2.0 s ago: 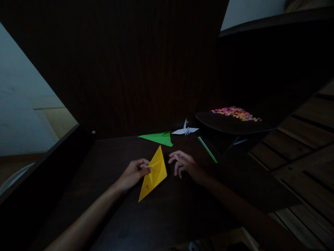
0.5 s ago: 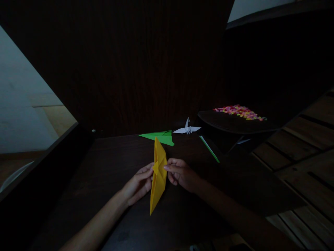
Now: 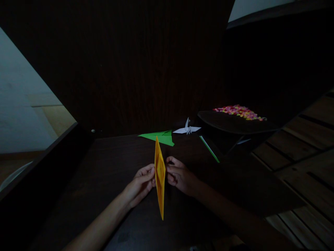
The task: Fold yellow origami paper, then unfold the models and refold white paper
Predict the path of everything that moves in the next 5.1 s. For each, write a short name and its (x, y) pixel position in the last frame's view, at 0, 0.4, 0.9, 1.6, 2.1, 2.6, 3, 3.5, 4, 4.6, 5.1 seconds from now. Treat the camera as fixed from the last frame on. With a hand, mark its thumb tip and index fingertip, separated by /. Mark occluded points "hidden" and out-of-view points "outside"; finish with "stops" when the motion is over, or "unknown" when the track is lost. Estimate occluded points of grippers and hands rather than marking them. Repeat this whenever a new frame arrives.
yellow origami boat: (160, 176) (163, 178) (162, 179) (163, 182) (162, 178) (160, 170) (159, 171) (160, 185) (161, 186) (161, 184) (159, 180)
left hand: (159, 170)/(162, 170) (160, 174)/(163, 175) (162, 178)/(164, 173) (163, 182)/(165, 171) (161, 177)/(162, 170) (158, 168)/(162, 168) (158, 175)/(159, 168) (154, 180)/(163, 177) (154, 187)/(164, 188) (156, 190)/(166, 192) (155, 187)/(163, 185)
right hand: (165, 168)/(167, 163) (167, 168)/(166, 165) (165, 178)/(162, 161) (164, 176)/(162, 163) (165, 177)/(163, 162) (163, 168)/(164, 162) (162, 175)/(161, 161) (164, 183)/(162, 180) (165, 184)/(164, 190) stops

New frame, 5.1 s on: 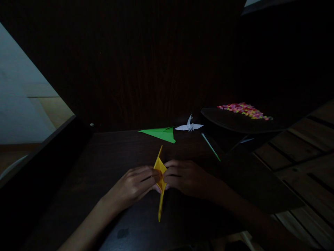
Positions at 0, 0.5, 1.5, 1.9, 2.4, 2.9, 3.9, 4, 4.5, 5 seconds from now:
yellow origami boat: (161, 178) (162, 178) (160, 179) (160, 177) (158, 175) (158, 175) (161, 169) (160, 166) (160, 163) (162, 165)
left hand: (157, 186)/(165, 184) (156, 186)/(165, 184) (154, 184)/(163, 184) (152, 180)/(161, 180) (155, 176)/(156, 166) (157, 176)/(160, 173) (161, 179)/(161, 160) (163, 179)/(162, 160) (159, 167)/(158, 153) (156, 165)/(159, 156)
right hand: (167, 184)/(165, 188) (169, 183)/(166, 186) (168, 185)/(166, 186) (170, 178)/(165, 179) (165, 175)/(163, 164) (164, 175)/(161, 177) (164, 160)/(163, 159) (164, 158)/(163, 159) (159, 167)/(162, 156) (167, 163)/(169, 155)

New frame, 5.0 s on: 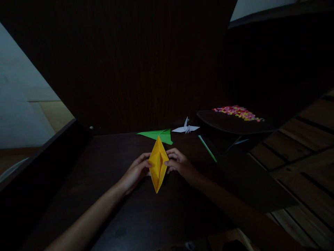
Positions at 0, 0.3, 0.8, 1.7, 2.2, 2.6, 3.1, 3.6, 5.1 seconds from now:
yellow origami boat: (158, 165) (163, 164) (180, 154) (188, 135) (186, 135) (185, 136) stops
left hand: (153, 165)/(156, 156) (162, 161)/(163, 158) (182, 150)/(183, 153) (171, 137)/(175, 133) (172, 136)/(176, 132) (171, 135)/(174, 134) (169, 135)/(173, 134) (154, 131)/(157, 131) (142, 176)/(146, 159)
right hand: (164, 162)/(166, 155) (172, 162)/(172, 155) (188, 149)/(192, 142) (193, 137)/(193, 137) (198, 133)/(195, 134) stops

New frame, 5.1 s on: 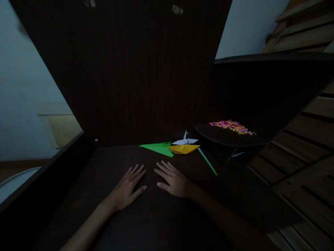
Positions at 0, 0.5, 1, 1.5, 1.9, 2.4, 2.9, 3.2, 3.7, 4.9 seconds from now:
green origami paper: (160, 148) (160, 148) (160, 148) (160, 148) (160, 148) (160, 148) (160, 148) (160, 148) (160, 148) (150, 158)

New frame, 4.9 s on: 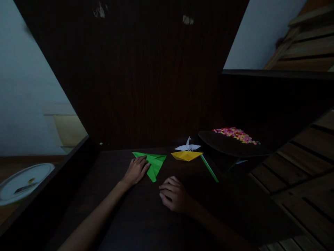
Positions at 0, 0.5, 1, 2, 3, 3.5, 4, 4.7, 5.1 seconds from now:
green origami paper: (153, 164) (139, 187) (135, 190) (137, 179) (137, 181) (133, 188) (132, 183) (124, 171) (136, 188)
left hand: (150, 165)/(149, 165) (142, 188)/(144, 170) (127, 181)/(135, 173) (128, 170)/(129, 167) (126, 172)/(122, 163) (122, 179)/(120, 166) (116, 168)/(114, 160) (98, 179)/(106, 174) (113, 213)/(129, 202)
right hand: (160, 195)/(157, 195) (142, 190)/(140, 181) (144, 191)/(139, 180) (147, 173)/(147, 172) (150, 165)/(148, 168) (154, 159)/(153, 162) unknown

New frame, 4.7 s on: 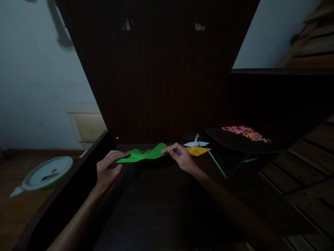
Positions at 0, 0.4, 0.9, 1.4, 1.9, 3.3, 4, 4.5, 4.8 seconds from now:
green origami paper: (145, 154) (151, 173) (151, 174) (150, 169) (149, 165) (150, 164) (150, 168) (148, 164) (148, 172)
left hand: (124, 161)/(130, 157) (132, 192)/(146, 184) (141, 195)/(148, 191) (136, 193)/(146, 189) (140, 178)/(140, 184) (138, 171)/(137, 175) (138, 164)/(136, 168) (133, 177)/(138, 174) (135, 193)/(138, 194)
right hand: (169, 151)/(168, 153) (170, 178)/(166, 178) (162, 196)/(162, 187) (160, 190)/(160, 188) (158, 174)/(159, 177) (165, 167)/(166, 169) (162, 159)/(165, 164) (164, 176)/(159, 173) (167, 192)/(162, 188)

